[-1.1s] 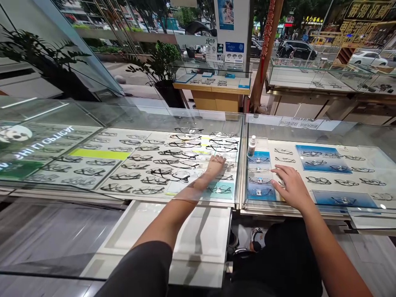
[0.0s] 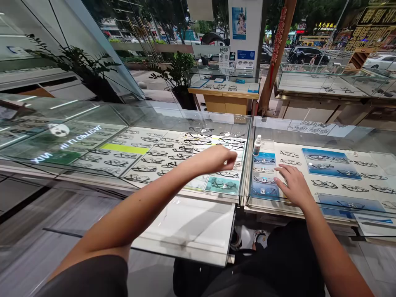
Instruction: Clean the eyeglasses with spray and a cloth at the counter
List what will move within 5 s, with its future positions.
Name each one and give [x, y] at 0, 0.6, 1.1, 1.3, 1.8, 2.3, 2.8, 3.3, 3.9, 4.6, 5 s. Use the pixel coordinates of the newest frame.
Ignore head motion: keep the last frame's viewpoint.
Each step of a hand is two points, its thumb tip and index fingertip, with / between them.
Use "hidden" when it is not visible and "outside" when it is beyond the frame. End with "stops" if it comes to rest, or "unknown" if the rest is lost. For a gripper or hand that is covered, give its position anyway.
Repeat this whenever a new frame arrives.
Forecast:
thin dark-framed eyeglasses: [233, 146] [232, 143] [234, 173] [225, 230] [221, 177] [228, 152] [234, 155] [234, 154] stops
left hand: [229, 163]/[228, 167] [230, 145]/[230, 146] [229, 178]/[225, 179] [218, 229]/[219, 232] [217, 181]/[217, 185] [226, 156]/[227, 158] [231, 156]/[232, 158] [230, 157]/[232, 158] [237, 158]/[234, 154] [235, 165]/[235, 166] [227, 229]/[225, 233]

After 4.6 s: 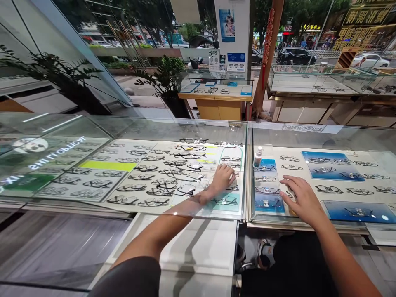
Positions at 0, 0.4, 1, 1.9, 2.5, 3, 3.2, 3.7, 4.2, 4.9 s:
thin light metal-framed eyeglasses: [230, 145] [230, 145] [230, 142] [225, 175] [215, 224] [224, 175] [227, 163] [231, 154] stops
left hand: [233, 174]/[233, 175] [231, 256]/[228, 260] [229, 150]/[228, 149] [230, 196]/[228, 177] [221, 233]/[219, 212] [229, 177]/[227, 167] [232, 168]/[228, 158] [239, 158]/[234, 155] [240, 159]/[235, 156] [231, 225]/[232, 214]

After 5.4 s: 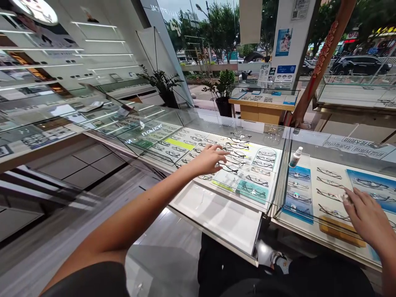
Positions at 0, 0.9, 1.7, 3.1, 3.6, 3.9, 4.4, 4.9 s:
bunch of black-framed eyeglasses: [228, 166] [229, 171] [231, 201] [227, 176] [227, 176] [224, 182] [227, 178] [227, 178]
small white cleaning cloth: [346, 196] [352, 199] [357, 204] [356, 205] stops
left hand: [222, 167]/[224, 165] [226, 172]/[223, 174] [224, 198]/[223, 203] [225, 179]/[228, 176] [228, 180]/[231, 177] [225, 185]/[227, 183] [233, 168]/[232, 170] [233, 153]/[232, 154]
right hand: [343, 198]/[341, 189] [347, 200]/[347, 192] [348, 200]/[348, 192] [349, 201]/[349, 194] [348, 201]/[348, 193] stops

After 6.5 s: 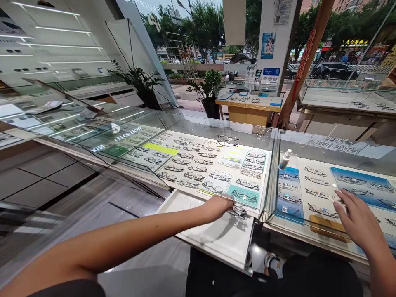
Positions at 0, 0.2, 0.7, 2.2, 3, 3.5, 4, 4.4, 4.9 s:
bunch of black-framed eyeglasses: [236, 210] [231, 187] [228, 166] stops
bunch of dark thin-rimmed eyeglasses: [228, 143] [228, 143] [228, 143] [228, 143] [228, 143] [226, 143] [225, 150] [212, 214] [237, 210]
left hand: [229, 207]/[231, 212] [226, 183]/[228, 187] [223, 168]/[227, 170] [229, 167]/[228, 168] [231, 160]/[227, 169] [225, 145]/[224, 145] [221, 151]/[221, 152] [208, 211]/[210, 217] [226, 205]/[229, 209]
right hand: [334, 198]/[333, 191] [335, 199]/[333, 191] [335, 202]/[334, 194] [337, 204]/[338, 198] [334, 200]/[333, 194] stops

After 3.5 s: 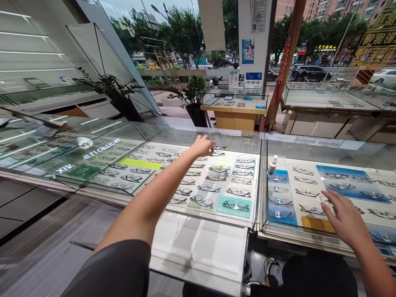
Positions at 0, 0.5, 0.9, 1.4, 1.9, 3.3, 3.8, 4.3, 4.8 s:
bunch of dark thin-rimmed eyeglasses: [213, 151] [212, 159] [200, 234] [229, 221] [223, 170] [219, 158] [222, 160] stops
small white cleaning cloth: [328, 203] [326, 203] [329, 203] [327, 202] [326, 204] hidden hidden [336, 212] [333, 203]
left hand: [212, 153]/[212, 154] [209, 161]/[209, 161] [195, 232]/[199, 238] [217, 218]/[221, 222] [218, 174]/[223, 173] [219, 161]/[221, 160] [224, 162]/[224, 165] [226, 166]/[227, 167] [225, 229]/[219, 235]

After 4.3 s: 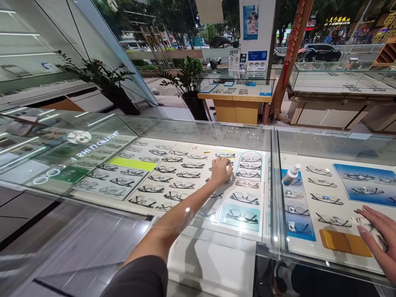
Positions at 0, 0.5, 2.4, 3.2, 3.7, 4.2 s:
bunch of black thick-rimmed eyeglasses: [174, 204] [174, 204] [181, 193] [171, 245] [243, 201] [247, 192]
small white cleaning cloth: [368, 228] [358, 211] hidden hidden [356, 207] [355, 209]
left hand: [229, 165]/[230, 165] [231, 247]/[224, 254] [179, 197]/[179, 199] [152, 257]/[154, 262] [230, 215]/[226, 220] [242, 203]/[238, 204]
right hand: [360, 227]/[354, 210] [358, 221]/[356, 201] unknown

